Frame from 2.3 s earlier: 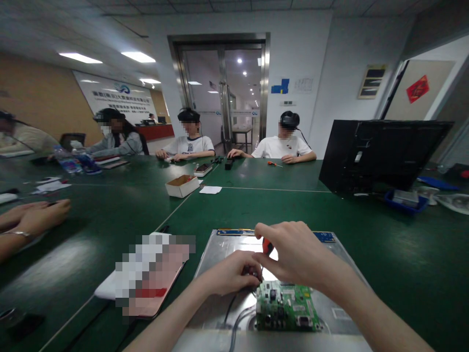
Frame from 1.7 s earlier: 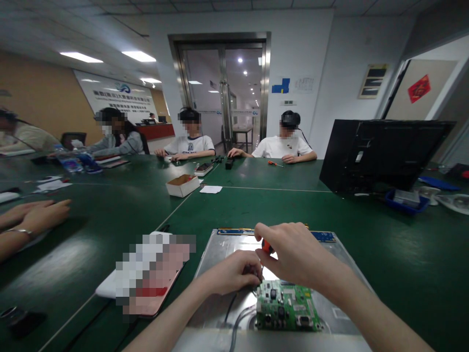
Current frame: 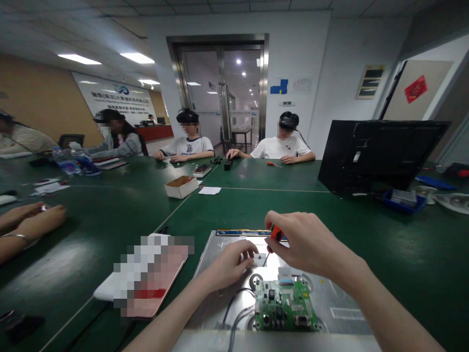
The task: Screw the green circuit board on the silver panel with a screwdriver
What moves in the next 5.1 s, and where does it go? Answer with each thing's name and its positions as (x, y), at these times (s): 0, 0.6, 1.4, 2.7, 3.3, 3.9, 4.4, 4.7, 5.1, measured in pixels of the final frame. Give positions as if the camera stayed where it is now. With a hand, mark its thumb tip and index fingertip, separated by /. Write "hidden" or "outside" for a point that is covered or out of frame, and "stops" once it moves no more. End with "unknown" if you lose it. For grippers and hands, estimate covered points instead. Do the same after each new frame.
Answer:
red and black screwdriver: (273, 240) (275, 240) (277, 240) (279, 246) (275, 272) (267, 286) (267, 285) (266, 285) (265, 288)
left hand: (251, 263)/(258, 259) (246, 259)/(251, 262) (238, 250)/(244, 254) (254, 322)/(265, 331) (253, 325)/(263, 328) (251, 332)/(262, 329) (253, 326)/(264, 327) (252, 331)/(264, 328) (250, 332)/(262, 332)
right hand: (272, 241)/(269, 235) (272, 241)/(270, 234) (275, 243)/(272, 235) (273, 251)/(271, 243) (271, 279)/(266, 269) (266, 296)/(258, 285) (266, 293)/(258, 283) (266, 294)/(259, 285) (265, 296)/(254, 289)

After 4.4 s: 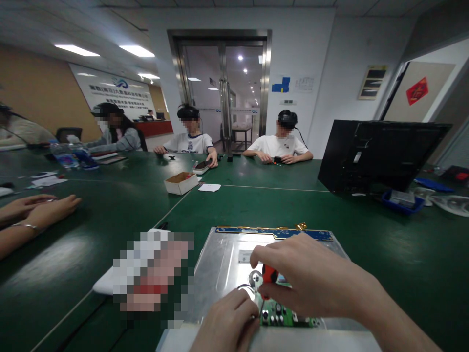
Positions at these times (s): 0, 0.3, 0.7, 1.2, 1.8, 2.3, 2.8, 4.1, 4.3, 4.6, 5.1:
red and black screwdriver: (268, 281) (267, 281) (266, 284) (265, 286) (263, 290) (264, 291) (262, 291) (264, 289) (263, 290) (264, 290) (266, 288)
right hand: (266, 289)/(259, 279) (267, 290)/(260, 281) (266, 291)/(255, 285) (265, 292)/(258, 287) (265, 298)/(260, 293) (267, 298)/(263, 295) (263, 297)/(259, 291) (258, 295)/(257, 288) (260, 301)/(258, 292) (265, 298)/(260, 290) (270, 297)/(261, 287)

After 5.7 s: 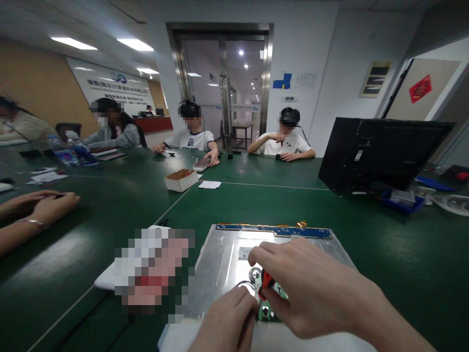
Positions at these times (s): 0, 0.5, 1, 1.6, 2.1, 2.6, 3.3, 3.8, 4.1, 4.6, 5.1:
right hand: (268, 295)/(256, 280) (260, 297)/(262, 284) (264, 291)/(262, 285) (268, 294)/(263, 287) (271, 301)/(266, 292) (270, 302)/(258, 285) (265, 290)/(261, 282) (270, 297)/(261, 285) (267, 302)/(259, 285) (266, 301)/(255, 281) (267, 291)/(252, 276)

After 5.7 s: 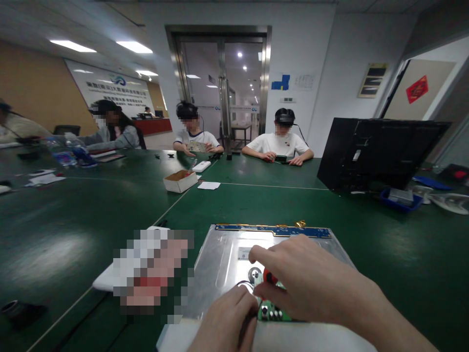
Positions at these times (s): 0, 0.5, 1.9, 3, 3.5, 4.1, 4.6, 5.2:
red and black screwdriver: (268, 282) (267, 281) (265, 285) (266, 283) (264, 287) (264, 288) (262, 292) (258, 302)
right hand: (264, 287)/(259, 276) (262, 287)/(251, 271) (263, 296)/(252, 274) (265, 296)/(250, 274) (259, 303)/(254, 283) (267, 305)/(256, 288) (265, 305)/(253, 292) (266, 305)/(255, 300)

